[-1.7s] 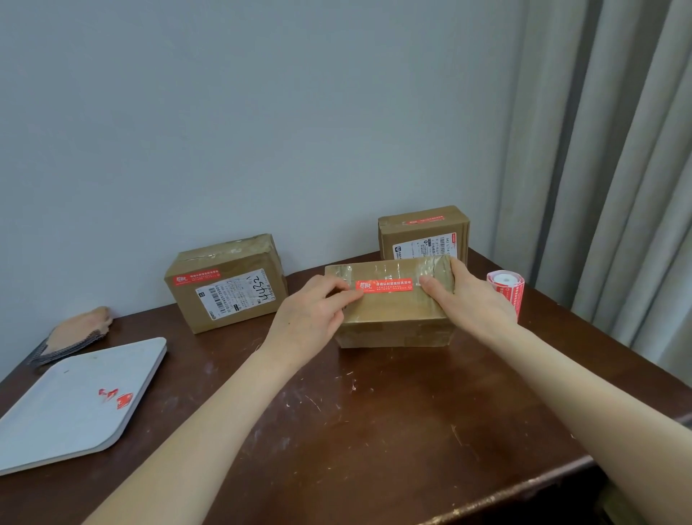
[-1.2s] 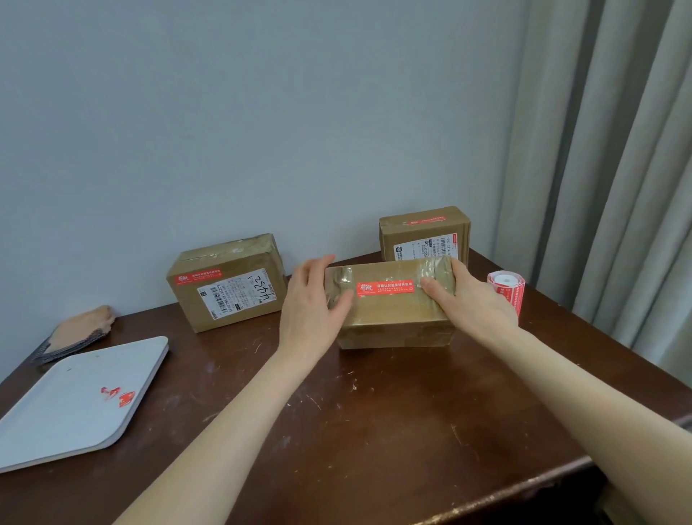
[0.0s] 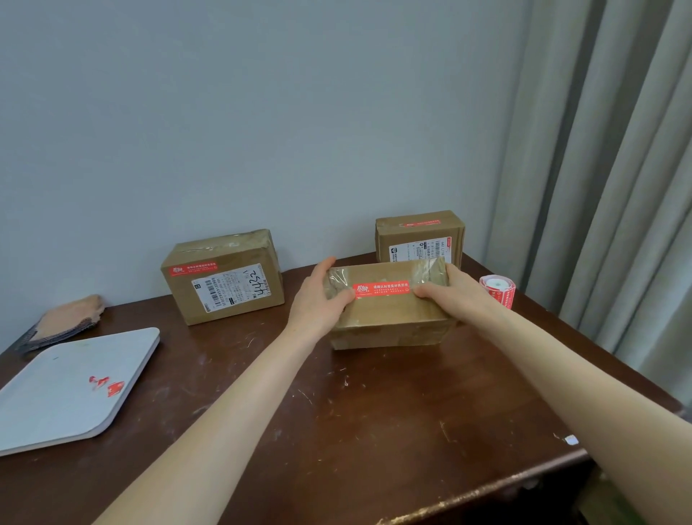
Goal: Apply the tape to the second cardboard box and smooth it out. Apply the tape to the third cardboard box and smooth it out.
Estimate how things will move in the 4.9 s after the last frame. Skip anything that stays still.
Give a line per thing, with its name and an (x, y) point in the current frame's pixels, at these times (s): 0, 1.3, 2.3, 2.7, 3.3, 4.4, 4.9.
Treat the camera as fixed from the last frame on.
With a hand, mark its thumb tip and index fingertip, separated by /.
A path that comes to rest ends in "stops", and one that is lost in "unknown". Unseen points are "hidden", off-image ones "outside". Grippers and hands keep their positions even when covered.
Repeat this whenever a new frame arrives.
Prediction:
small plain cardboard box: (388, 305) (389, 308) (323, 258) (329, 252) (317, 259) (335, 241) (335, 241)
cardboard box with label marked 4432: (224, 277) (224, 277) (224, 277) (224, 277) (218, 273) (244, 290) (379, 305)
left hand: (354, 288)/(336, 253) (357, 282)/(327, 247) (297, 252)/(280, 235) (310, 250)/(296, 240) (258, 240)/(256, 227) (173, 245)/(177, 253) (312, 259)/(323, 250)
right hand: (414, 284)/(434, 264) (398, 278)/(431, 263) (357, 249)/(365, 248) (351, 254)/(376, 242) (311, 243)/(321, 227) (273, 245)/(289, 227) (397, 253)/(413, 247)

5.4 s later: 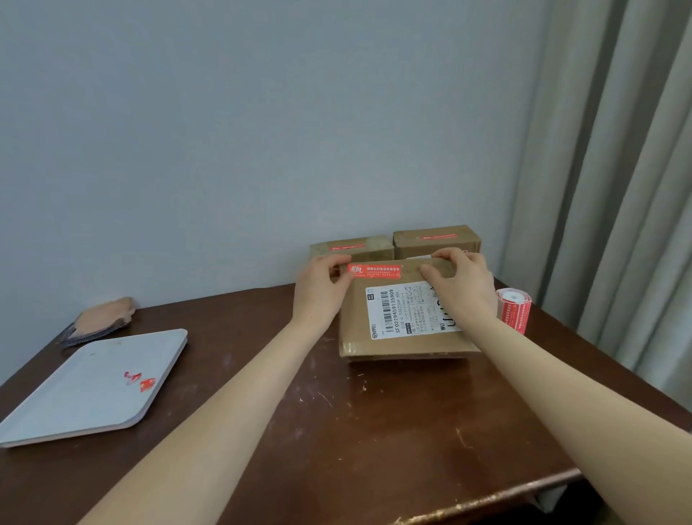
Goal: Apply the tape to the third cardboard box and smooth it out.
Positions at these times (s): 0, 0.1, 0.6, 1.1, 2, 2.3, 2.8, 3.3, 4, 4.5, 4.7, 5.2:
cardboard box with label marked 4432: (407, 310) (406, 309) (405, 310) (405, 310) (405, 310) (406, 311) (405, 312) (405, 314) (407, 317) (409, 327) (406, 335) (408, 333)
red tape strip: (374, 271) (374, 271) (377, 271) (377, 271) (378, 272) (378, 273) (378, 274) (378, 275) (379, 277) (365, 258) (373, 263) (394, 259)
left hand: (353, 267)/(351, 254) (351, 266)/(351, 255) (353, 264)/(353, 259) (351, 264)/(353, 265) (348, 261)/(351, 268) (354, 267)/(352, 266) (357, 268)/(358, 269) (357, 270)/(359, 273) (357, 273)/(359, 276) (346, 257)/(348, 258) (361, 263)/(360, 264) (381, 254)/(375, 257)
right hand: (424, 262)/(434, 253) (425, 263)/(434, 253) (425, 263)/(435, 252) (426, 264)/(436, 253) (425, 265)/(436, 253) (425, 266)/(437, 252) (425, 267)/(436, 254) (426, 267)/(437, 254) (427, 271)/(437, 256) (427, 280)/(438, 266) (426, 304)/(441, 291) (420, 239)/(426, 253)

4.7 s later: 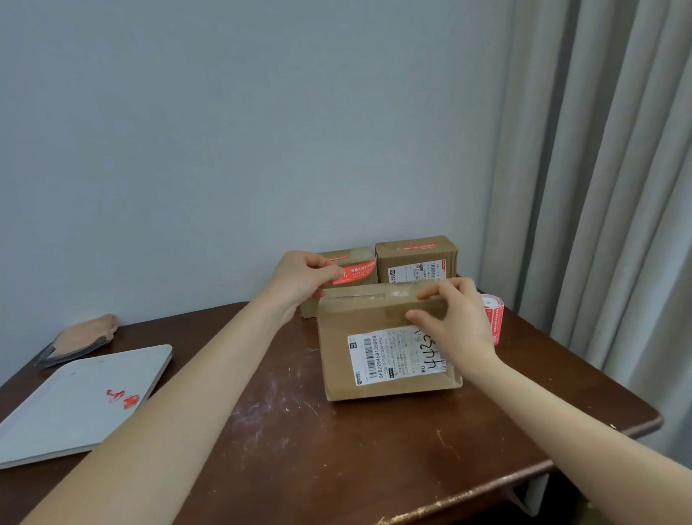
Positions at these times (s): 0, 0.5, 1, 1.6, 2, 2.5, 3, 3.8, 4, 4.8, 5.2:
red tape strip: (353, 273) (372, 269) (368, 290) (365, 299) stops
left hand: (343, 273)/(341, 274) (361, 264)/(355, 267) (353, 287)/(347, 289) (353, 297)/(335, 280) (350, 299)/(335, 279) (331, 288)/(336, 276) (370, 317)/(352, 290) (363, 338)/(353, 296) (361, 335)/(348, 295) (365, 339)/(342, 291) (363, 340)/(362, 292)
right hand: (405, 311)/(418, 298) (396, 249)/(403, 263) (386, 286)/(394, 294) (386, 296)/(396, 301) (385, 301)/(396, 304) (384, 278)/(381, 278) (371, 340)/(377, 297) (377, 337)/(377, 300) (379, 338)/(384, 304) (376, 340)/(383, 299) (374, 335)/(360, 288)

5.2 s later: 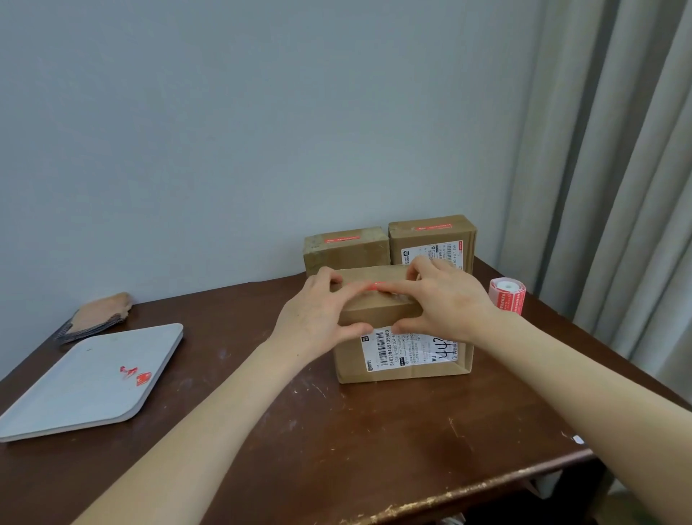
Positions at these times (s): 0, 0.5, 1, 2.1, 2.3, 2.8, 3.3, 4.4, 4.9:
left hand: (374, 324)/(373, 274) (373, 323)/(373, 280) (371, 323)/(371, 278) (382, 318)/(357, 268) (379, 319)/(354, 271) (376, 318)/(351, 268) (366, 315)/(355, 273) (378, 314)/(373, 269) (373, 317)/(359, 269)
right hand: (385, 320)/(371, 270) (388, 321)/(388, 283) (390, 320)/(386, 276) (381, 322)/(394, 268) (381, 324)/(394, 273) (379, 323)/(396, 276) (386, 317)/(393, 280) (374, 318)/(377, 272) (377, 322)/(389, 275)

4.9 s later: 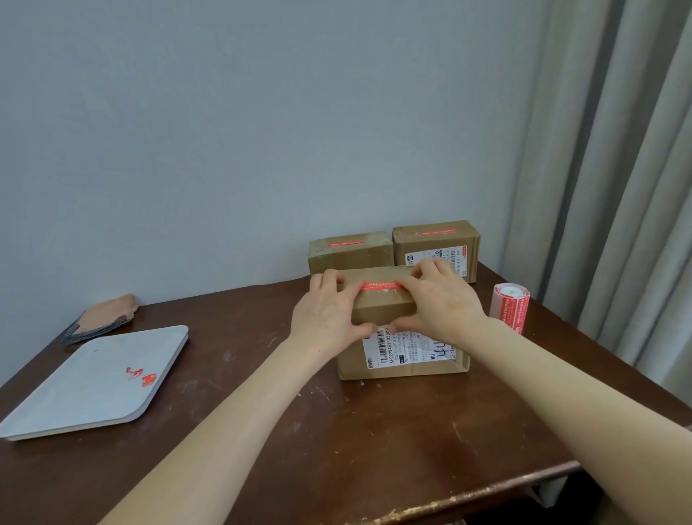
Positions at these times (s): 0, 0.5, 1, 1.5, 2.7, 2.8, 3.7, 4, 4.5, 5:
cardboard box with label marked 4432: (402, 325) (404, 324) (404, 325) (405, 324) (401, 324) (401, 323) (399, 270) (392, 299) (391, 309) (391, 307)
left hand: (378, 321)/(364, 273) (371, 320)/(358, 270) (370, 322)/(362, 278) (369, 322)/(357, 274) (358, 342)/(346, 309) (357, 338)/(346, 307) (344, 256)/(349, 240) (332, 261)/(339, 263) (333, 269)/(326, 265) (358, 272)/(355, 264)
right hand: (381, 326)/(394, 280) (385, 326)/(399, 278) (386, 322)/(393, 283) (389, 322)/(403, 283) (434, 343)/(459, 299) (437, 338)/(457, 299) (445, 234)/(462, 226) (441, 232)/(440, 250) (426, 251)/(428, 260) (423, 251)/(427, 261)

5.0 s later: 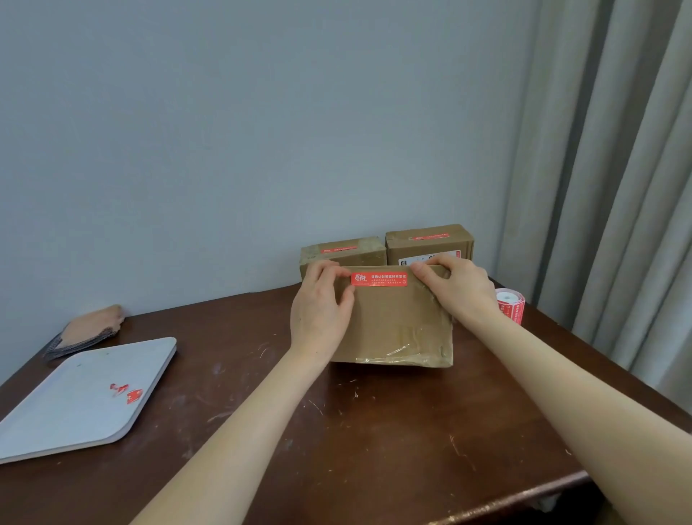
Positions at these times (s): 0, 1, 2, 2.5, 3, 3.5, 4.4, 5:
cardboard box with label marked 4432: (385, 316) (384, 316) (383, 318) (383, 319) (383, 321) (383, 323) (384, 328) (387, 338)
red tape strip: (378, 278) (378, 281) (379, 283) (379, 286) (379, 286) (379, 289) (378, 289) (368, 267)
left hand: (350, 281)/(346, 272) (351, 273)/(350, 276) (348, 274)/(347, 285) (355, 279)/(354, 287) (356, 281)/(355, 286) (354, 285)/(354, 290) (350, 284)/(348, 292) (342, 268)/(342, 278)
right hand: (416, 258)/(420, 268) (414, 259)/(420, 267) (414, 260)/(419, 270) (414, 262)/(419, 270) (414, 264)/(419, 271) (414, 265)/(418, 272) (415, 270)/(418, 274) (425, 320)/(430, 297)

